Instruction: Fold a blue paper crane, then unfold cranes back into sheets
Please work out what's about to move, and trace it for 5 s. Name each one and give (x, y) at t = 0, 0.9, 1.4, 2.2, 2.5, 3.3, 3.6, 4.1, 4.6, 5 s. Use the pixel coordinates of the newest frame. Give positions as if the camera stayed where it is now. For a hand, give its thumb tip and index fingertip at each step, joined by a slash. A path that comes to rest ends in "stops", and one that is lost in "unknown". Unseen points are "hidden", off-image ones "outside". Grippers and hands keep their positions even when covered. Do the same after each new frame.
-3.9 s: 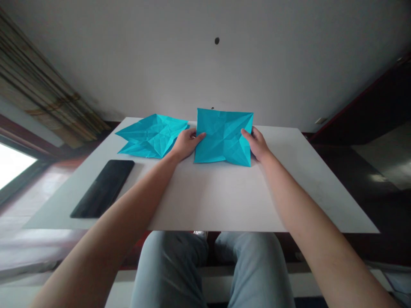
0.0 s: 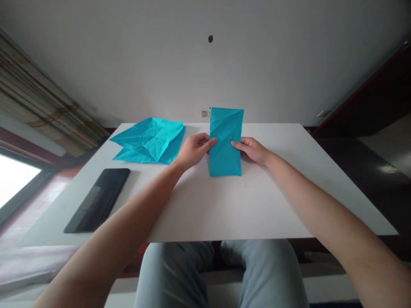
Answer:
blue origami paper: (225, 142) (224, 144) (226, 154) (215, 138) (213, 133) (217, 140) (215, 137) (226, 146) (219, 137) (218, 146)
left hand: (222, 139)/(210, 149) (221, 144)/(220, 139) (212, 139)/(218, 144) (210, 139)/(206, 126) (210, 139)/(204, 123) (214, 139)/(215, 137) (213, 138)/(212, 136) (216, 145)/(212, 136) (205, 131)/(200, 143) (205, 131)/(201, 141)
right hand: (231, 143)/(227, 147) (229, 145)/(225, 141) (237, 141)/(234, 144) (229, 151)/(225, 149) (233, 141)/(235, 141) (228, 151)/(231, 156) (232, 141)/(231, 148) (235, 137)/(236, 142) (235, 138)/(237, 145) (245, 125)/(242, 137)

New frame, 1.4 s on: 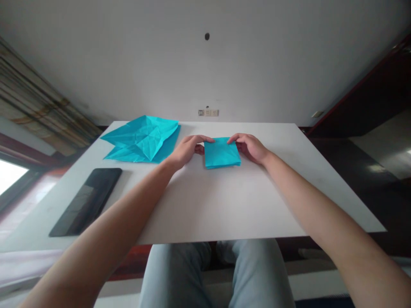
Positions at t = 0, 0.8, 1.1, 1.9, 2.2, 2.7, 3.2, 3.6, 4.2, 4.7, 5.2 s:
blue origami paper: (222, 153) (210, 136) (209, 132) (212, 139) (210, 136) (221, 145) (215, 136) (213, 145) (212, 143) (219, 159) (216, 151)
left hand: (207, 138)/(213, 143) (205, 138)/(202, 124) (205, 138)/(199, 121) (209, 138)/(210, 136) (208, 137)/(207, 134) (211, 144)/(207, 135) (200, 130)/(195, 142) (200, 129)/(196, 140) (203, 128)/(197, 139) (218, 151)/(213, 145) (214, 142)/(207, 136)
right hand: (233, 140)/(230, 143) (225, 151)/(220, 148) (229, 140)/(231, 140) (223, 150)/(227, 155) (227, 140)/(226, 147) (230, 136)/(231, 142) (230, 137)/(233, 145) (240, 124)/(237, 136) (228, 142)/(231, 147) (226, 143)/(231, 148) (224, 149)/(229, 149)

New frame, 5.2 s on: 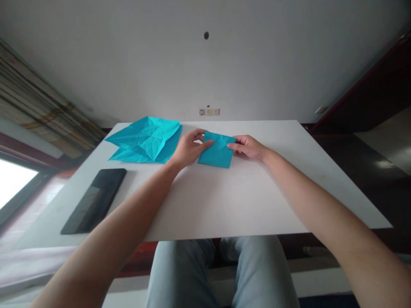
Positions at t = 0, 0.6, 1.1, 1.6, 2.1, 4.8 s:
blue origami paper: (217, 150) (215, 142) (218, 136) (217, 129) (219, 132) (231, 135)
left hand: (214, 141)/(208, 136) (217, 144)/(208, 133) (215, 142)/(204, 144) (214, 136)/(202, 142) (204, 133)/(205, 126) (223, 154)/(229, 149)
right hand: (225, 147)/(230, 148) (224, 149)/(230, 150) (227, 139)/(232, 142) (228, 137)/(234, 144) (233, 131)/(235, 139) (223, 155)/(213, 143)

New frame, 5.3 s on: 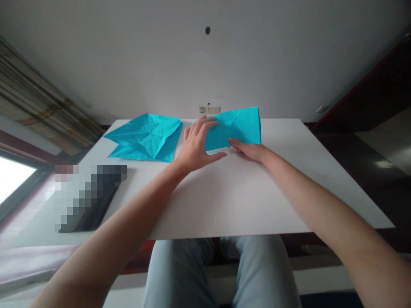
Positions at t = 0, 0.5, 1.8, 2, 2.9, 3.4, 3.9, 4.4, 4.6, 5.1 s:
blue origami paper: (234, 128) (234, 128) (217, 146) (216, 154) (216, 163) (213, 166) (210, 169) (210, 170) (210, 167) (214, 179)
left hand: (225, 154)/(221, 127) (227, 155)/(220, 121) (214, 136)/(207, 144) (216, 138)/(208, 148) (214, 154)/(213, 148) (217, 159)/(216, 154) (219, 162)/(213, 151) (218, 149)/(213, 152) (215, 148)/(209, 152) (224, 153)/(216, 158)
right hand: (228, 136)/(236, 146) (232, 136)/(237, 141) (231, 134)/(233, 134) (235, 131)/(238, 131) (232, 140)/(230, 148) (227, 163)/(221, 155) (225, 158)/(228, 154) (226, 152)/(230, 152) (229, 142)/(232, 147) (227, 146)/(229, 152)

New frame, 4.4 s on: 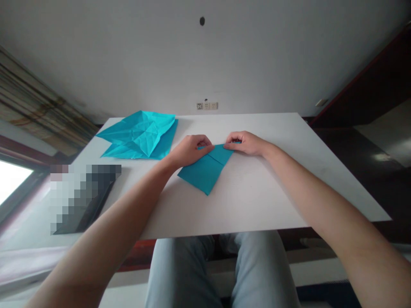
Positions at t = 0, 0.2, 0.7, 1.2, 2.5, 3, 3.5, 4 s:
blue origami paper: (207, 168) (207, 164) (210, 177) (217, 159) (211, 121) (220, 148) (212, 146) (211, 153)
left hand: (214, 146)/(209, 149) (211, 145)/(205, 149) (220, 150)/(212, 155) (215, 143)/(208, 151) (211, 126)/(207, 130) (218, 148)/(212, 151) (207, 131)/(208, 131) (211, 136)/(209, 132)
right hand: (222, 148)/(227, 148) (225, 139)/(229, 143) (223, 142)/(226, 149) (233, 122)/(238, 133) (223, 138)/(221, 135) (227, 132)/(230, 126) (229, 136)/(228, 133) (226, 139)/(224, 135)

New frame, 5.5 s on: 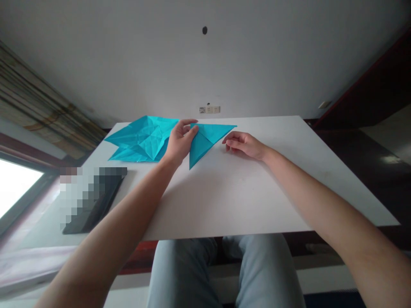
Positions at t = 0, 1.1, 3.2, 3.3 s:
blue origami paper: (207, 139) (219, 143) (230, 142) (229, 142)
left hand: (199, 126)/(195, 125) (221, 154)/(214, 133) (229, 158)/(221, 134) (230, 158)/(220, 133)

